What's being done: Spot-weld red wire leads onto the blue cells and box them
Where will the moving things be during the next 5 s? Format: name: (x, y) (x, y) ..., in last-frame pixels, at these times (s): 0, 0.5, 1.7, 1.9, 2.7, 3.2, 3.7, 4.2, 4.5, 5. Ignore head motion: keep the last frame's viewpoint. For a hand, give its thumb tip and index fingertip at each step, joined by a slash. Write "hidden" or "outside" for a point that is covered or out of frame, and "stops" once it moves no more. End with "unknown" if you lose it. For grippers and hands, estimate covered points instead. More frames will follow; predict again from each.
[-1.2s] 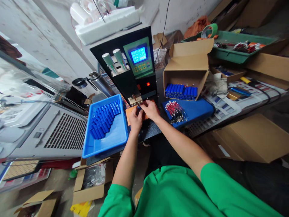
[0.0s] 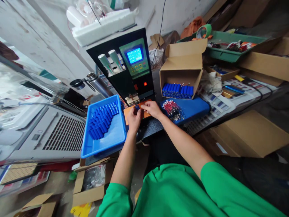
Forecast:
blue cylindrical cell: (137, 108) (139, 108) (143, 113) (138, 111) (137, 108) stops
red wire lead: (140, 107) (144, 108) (145, 109) (146, 108) (143, 107) (141, 107) hidden hidden hidden hidden
left hand: (140, 109)/(140, 108) (142, 118)/(142, 118) (144, 115)/(143, 108) (140, 112)/(139, 109) (139, 108)/(140, 108) stops
right hand: (139, 105)/(145, 110) (141, 103)/(146, 108) (144, 104)/(148, 107) (143, 103)/(147, 107) (142, 103)/(146, 106) (140, 102)/(143, 106) (137, 103)/(140, 107) stops

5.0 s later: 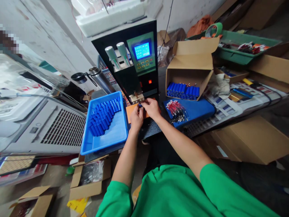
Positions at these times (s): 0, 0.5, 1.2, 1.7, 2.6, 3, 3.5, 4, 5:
blue cylindrical cell: (140, 106) (140, 107) (142, 106) (188, 86) hidden hidden hidden hidden hidden
red wire lead: hidden hidden hidden hidden hidden hidden (175, 99) (183, 93) (157, 113)
left hand: (142, 107)/(143, 104) (143, 108)/(143, 106) (143, 108)/(142, 103) (145, 107)/(144, 105) (145, 108)/(145, 106) (145, 108)/(144, 106) (145, 108)/(145, 106) (145, 108)/(145, 106) (153, 118)/(151, 117)

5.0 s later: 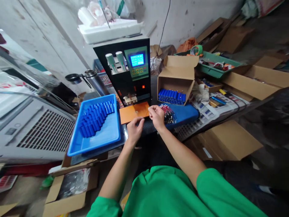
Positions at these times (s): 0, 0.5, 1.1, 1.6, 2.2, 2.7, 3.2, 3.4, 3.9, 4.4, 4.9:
red wire lead: (148, 115) (140, 120) (136, 124) (145, 129) (147, 126) (147, 125) (148, 124) (148, 124) (142, 108) (136, 106) hidden
blue cylindrical cell: hidden hidden hidden (88, 132) (111, 122) (132, 114) (131, 111) (132, 109) stops
left hand: (145, 119)/(143, 118) (137, 121)/(137, 121) (131, 127)/(131, 126) (96, 136)/(91, 130) (112, 121)/(107, 120) (134, 117)/(133, 116) (136, 111)/(132, 110) (138, 110)/(135, 109) stops
right hand: (148, 107)/(150, 109) (142, 112)/(143, 113) (137, 122)/(139, 124) (141, 127)/(143, 129) (145, 123)/(147, 126) (145, 122)/(147, 125) (146, 122)/(147, 124) (146, 122)/(148, 124) (140, 105)/(141, 107) (135, 104)/(136, 106) (135, 104)/(135, 106)

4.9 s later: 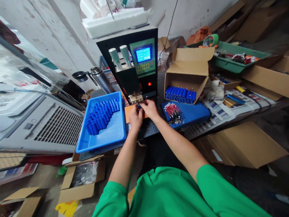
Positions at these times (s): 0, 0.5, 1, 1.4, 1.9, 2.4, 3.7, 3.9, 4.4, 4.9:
red wire lead: hidden hidden hidden (142, 107) (146, 108) (147, 107) (150, 108) (149, 107) (145, 107) hidden
blue cylindrical cell: (139, 107) (139, 107) (139, 107) (138, 107) (141, 107) (141, 107) (141, 113) (138, 110) (139, 107) (139, 107)
left hand: (141, 109)/(140, 105) (141, 108)/(140, 105) (142, 108)/(141, 106) (142, 108)/(140, 105) (138, 114)/(138, 113) (143, 115)/(143, 115) (144, 114)/(143, 108) (143, 109)/(142, 108) (142, 108)/(142, 107) (142, 109)/(141, 106)
right hand: (140, 102)/(141, 105) (140, 103)/(141, 105) (140, 103)/(141, 105) (143, 105)/(145, 108) (144, 104)/(148, 108) (145, 102)/(148, 106) (147, 102)/(149, 106) (146, 102)/(149, 106) (145, 103)/(147, 106) (141, 102)/(142, 105)

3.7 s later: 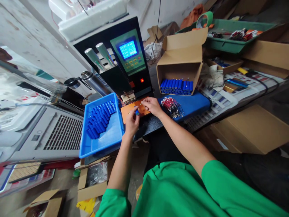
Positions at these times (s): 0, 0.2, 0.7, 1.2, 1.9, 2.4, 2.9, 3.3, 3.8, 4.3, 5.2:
blue cylindrical cell: (136, 112) (133, 110) (134, 107) (134, 107) (134, 107) (134, 107) (134, 107) (136, 108) (141, 104) (181, 79) hidden
left hand: (139, 113)/(138, 107) (138, 109)/(137, 108) (137, 108)/(137, 106) (137, 108)/(137, 105) (137, 108)/(137, 105) (137, 108)/(137, 106) (137, 108)/(137, 106) (139, 110)/(139, 107) (139, 108)/(137, 103) stops
right hand: (140, 101)/(143, 104) (139, 101)/(143, 105) (139, 101)/(142, 105) (135, 101)/(137, 104) (134, 103)/(135, 105) (133, 102)/(135, 105) (134, 103)/(137, 106) (137, 107)/(136, 104) (137, 104)/(140, 104) (181, 80)/(181, 76) (178, 89)/(175, 86)

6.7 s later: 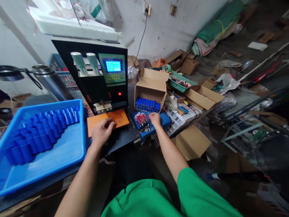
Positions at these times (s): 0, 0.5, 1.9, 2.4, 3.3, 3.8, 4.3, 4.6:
red wire lead: (149, 116) (157, 119) (108, 142) (121, 147) (128, 140) (121, 122) (112, 118) (112, 118)
blue cylindrical cell: hidden hidden hidden (23, 165) (105, 123) (108, 121) stops
left hand: (113, 122)/(112, 121) (113, 122)/(112, 120) (104, 146)/(106, 147) (43, 165)/(32, 154) (112, 123)/(109, 122) (113, 120)/(112, 120) (112, 121)/(111, 118) (112, 121)/(111, 118)
right hand: (149, 115)/(148, 115) (159, 110)/(160, 114) (103, 145)/(107, 146) (115, 147)/(118, 147) (124, 136)/(126, 139) (119, 119)/(121, 122) (109, 114)/(111, 118) (109, 115)/(110, 118)

